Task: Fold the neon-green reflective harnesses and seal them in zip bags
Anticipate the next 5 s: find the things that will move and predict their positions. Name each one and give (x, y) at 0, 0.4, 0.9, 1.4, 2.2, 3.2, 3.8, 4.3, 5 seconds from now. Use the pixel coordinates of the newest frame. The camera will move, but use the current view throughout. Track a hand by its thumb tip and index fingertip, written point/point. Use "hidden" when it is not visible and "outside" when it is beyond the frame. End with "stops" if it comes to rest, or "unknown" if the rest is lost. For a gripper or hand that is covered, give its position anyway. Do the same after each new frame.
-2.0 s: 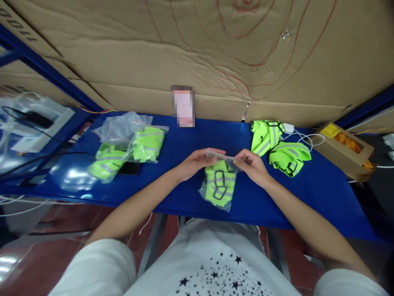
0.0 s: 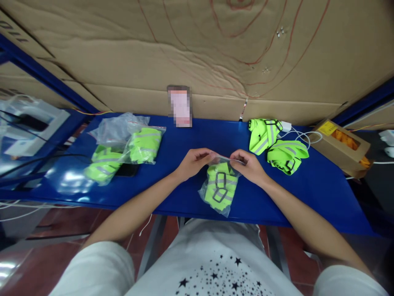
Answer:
zip bag with folded neon-green harness: (220, 186) (221, 188) (221, 189) (221, 193) (221, 196) stops
left hand: (217, 155)/(219, 157) (218, 157)/(219, 158) (219, 158)/(220, 160) (221, 163)/(223, 164) (220, 162)/(220, 165) (221, 166)/(221, 166) (220, 167)/(220, 166) (221, 164)/(219, 166) (222, 168)/(221, 167)
right hand: (230, 161)/(231, 162) (229, 163)/(231, 164) (229, 164)/(231, 164) (227, 167)/(229, 167) (227, 167)/(227, 168) (226, 168)/(226, 169) stops

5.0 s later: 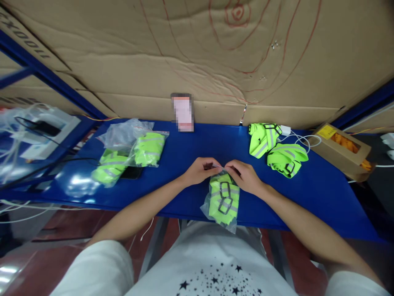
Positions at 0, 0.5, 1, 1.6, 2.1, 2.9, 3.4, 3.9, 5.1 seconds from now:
zip bag with folded neon-green harness: (222, 200) (222, 200) (221, 200) (216, 176) (221, 164) (213, 158) (125, 138) stops
left hand: (222, 171)/(221, 170) (222, 171)/(221, 171) (224, 171)/(222, 172) (208, 152)/(210, 150) (223, 174)/(224, 158) (215, 162)/(211, 148) (136, 137)/(112, 122) (126, 130)/(116, 134) (210, 161)/(212, 158)
right hand: (227, 169)/(224, 170) (228, 168)/(224, 171) (230, 166)/(225, 169) (227, 165)/(223, 159) (234, 157)/(233, 154) (233, 161)/(229, 155) (225, 168)/(222, 160) (223, 171)/(220, 164) (295, 146)/(301, 139)

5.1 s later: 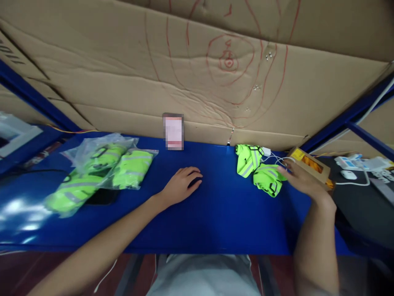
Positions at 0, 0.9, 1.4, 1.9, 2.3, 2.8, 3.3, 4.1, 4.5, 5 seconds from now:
neon-green reflective harness: (270, 178) (213, 191) (209, 186) (207, 183) (212, 184) (211, 187) (211, 198) (209, 198) (207, 210) (206, 222)
left hand: (200, 181)/(202, 178) (211, 214)/(213, 173) (206, 199)/(201, 162) (200, 198)/(201, 188) (198, 181)/(200, 199) (207, 197)/(210, 194) (206, 201)/(215, 190) (204, 188)/(210, 169) (208, 198)/(210, 175) (202, 179)/(201, 170)
right hand: (277, 167)/(281, 160) (225, 182)/(221, 169) (215, 210)/(215, 175) (223, 195)/(212, 181) (219, 190)/(220, 174) (226, 180)/(224, 171) (233, 173)/(231, 163) (226, 183)/(224, 172) (229, 178)/(227, 171) (219, 199)/(215, 179)

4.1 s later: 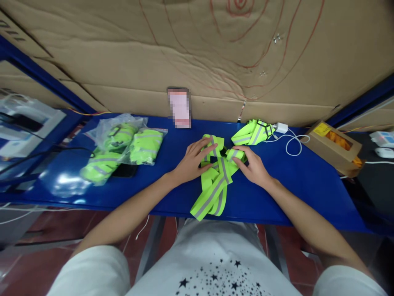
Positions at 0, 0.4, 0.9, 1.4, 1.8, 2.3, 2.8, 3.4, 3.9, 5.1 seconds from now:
neon-green reflective harness: (217, 173) (215, 183) (214, 194) (218, 196) (218, 193) (218, 188) (221, 182) (221, 184) (221, 184) (223, 191)
left hand: (213, 164)/(218, 145) (216, 173)/(218, 151) (210, 155)/(208, 146) (206, 147)/(203, 143) (198, 141)/(195, 138) (188, 134)/(187, 134) (188, 135)/(187, 137) (224, 151)/(224, 150) (229, 156)/(229, 149) (121, 93)/(118, 94)
right hand: (235, 159)/(233, 148) (238, 154)/(235, 148) (227, 174)/(223, 155) (230, 165)/(228, 155) (242, 149)/(244, 146) (260, 140)/(262, 139) (263, 143)/(266, 135) (234, 158)/(232, 151) (231, 161)/(234, 144) (376, 120)/(356, 118)

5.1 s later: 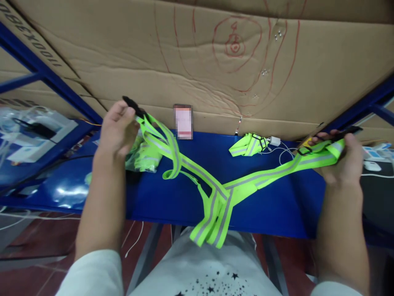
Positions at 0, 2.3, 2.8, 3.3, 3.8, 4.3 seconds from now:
neon-green reflective harness: (220, 196) (211, 172) (206, 173) (212, 168) (217, 166) (218, 166)
right hand: (347, 136)/(332, 134) (326, 163)/(341, 160) (199, 168)/(196, 164) (213, 158)/(213, 151) (237, 170)/(236, 166) (255, 149)/(253, 147)

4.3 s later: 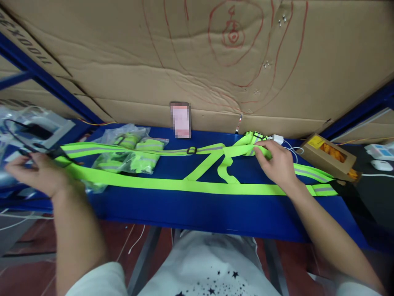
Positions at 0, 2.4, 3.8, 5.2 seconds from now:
neon-green reflective harness: (217, 167) (215, 174) (217, 179) (225, 187)
left hand: (47, 150)/(26, 160) (110, 144)/(101, 137) (210, 170)/(218, 163) (211, 168)/(230, 162)
right hand: (255, 149)/(253, 147) (327, 173)/(332, 168) (231, 177)/(220, 166) (233, 197)/(225, 147)

